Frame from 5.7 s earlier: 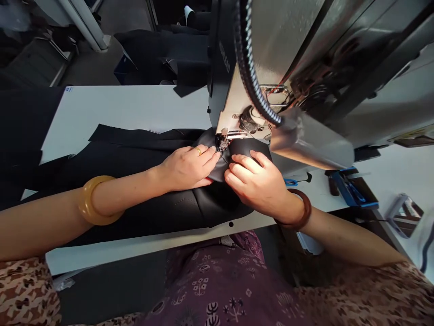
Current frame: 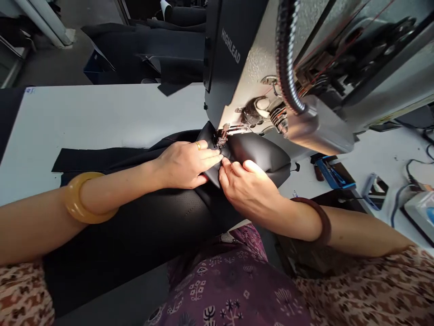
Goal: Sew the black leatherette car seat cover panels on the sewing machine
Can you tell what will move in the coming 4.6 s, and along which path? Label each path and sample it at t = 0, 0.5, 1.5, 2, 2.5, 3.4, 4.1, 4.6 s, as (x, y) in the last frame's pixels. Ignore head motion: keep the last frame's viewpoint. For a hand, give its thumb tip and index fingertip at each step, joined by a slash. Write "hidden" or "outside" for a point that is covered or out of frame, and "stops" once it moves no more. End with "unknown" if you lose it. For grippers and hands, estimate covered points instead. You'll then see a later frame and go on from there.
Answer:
black leatherette seat cover: (163, 217) (173, 219) (172, 235) (175, 228) (183, 231) (185, 234) (193, 236) (195, 241)
left hand: (207, 171)/(218, 159) (202, 166)/(218, 157) (168, 192)/(160, 198) (207, 159)/(203, 164) (210, 156)/(208, 165) (212, 159)/(219, 157) (212, 156)/(218, 152) (214, 154)/(214, 154)
right hand: (231, 178)/(224, 167) (231, 174)/(227, 173) (244, 166)/(232, 164) (232, 167)/(220, 157) (235, 161)/(220, 154) (238, 161)/(227, 157) (241, 153)/(224, 151) (235, 166)/(226, 156)

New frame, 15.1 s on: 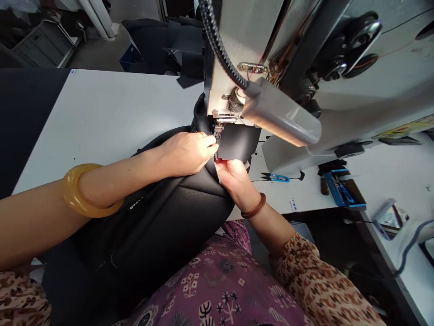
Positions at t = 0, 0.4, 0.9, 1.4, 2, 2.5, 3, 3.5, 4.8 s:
black leatherette seat cover: (163, 210) (153, 232) (153, 225) (149, 218) (148, 214) (147, 214) (143, 207) (140, 199) (132, 205)
left hand: (209, 154)/(212, 151) (224, 182)/(218, 163) (222, 182)/(208, 168) (219, 172)/(210, 163) (212, 174)/(204, 158) (209, 182)/(202, 160) (208, 175)/(205, 149) (206, 169)/(206, 144) (206, 169)/(205, 146)
right hand: (206, 148)/(202, 147) (234, 171)/(230, 164) (224, 157)/(221, 156) (217, 155)/(216, 156) (218, 151)/(213, 150) (223, 158)/(219, 153) (228, 149)/(221, 148) (229, 143)/(221, 142) (230, 143)/(222, 143)

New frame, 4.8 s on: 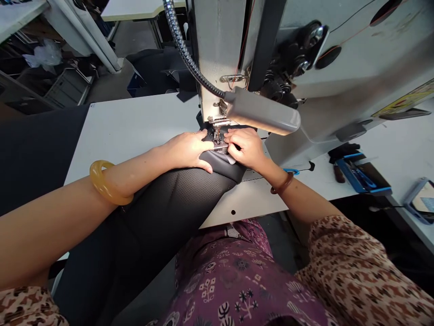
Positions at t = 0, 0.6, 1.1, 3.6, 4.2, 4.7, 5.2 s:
black leatherette seat cover: (151, 210) (151, 212) (151, 210) (194, 139) (203, 157) (201, 138) (198, 139)
left hand: (212, 171)/(209, 150) (212, 170)/(212, 149) (212, 171)/(209, 150) (200, 146)/(199, 143) (203, 138)/(203, 149) (212, 171)/(213, 161) (200, 155)/(216, 152)
right hand: (231, 143)/(224, 144) (231, 143)/(224, 145) (233, 142)/(225, 143) (212, 171)/(221, 174) (224, 161)/(233, 159) (220, 160)/(222, 158) (219, 151)/(222, 153)

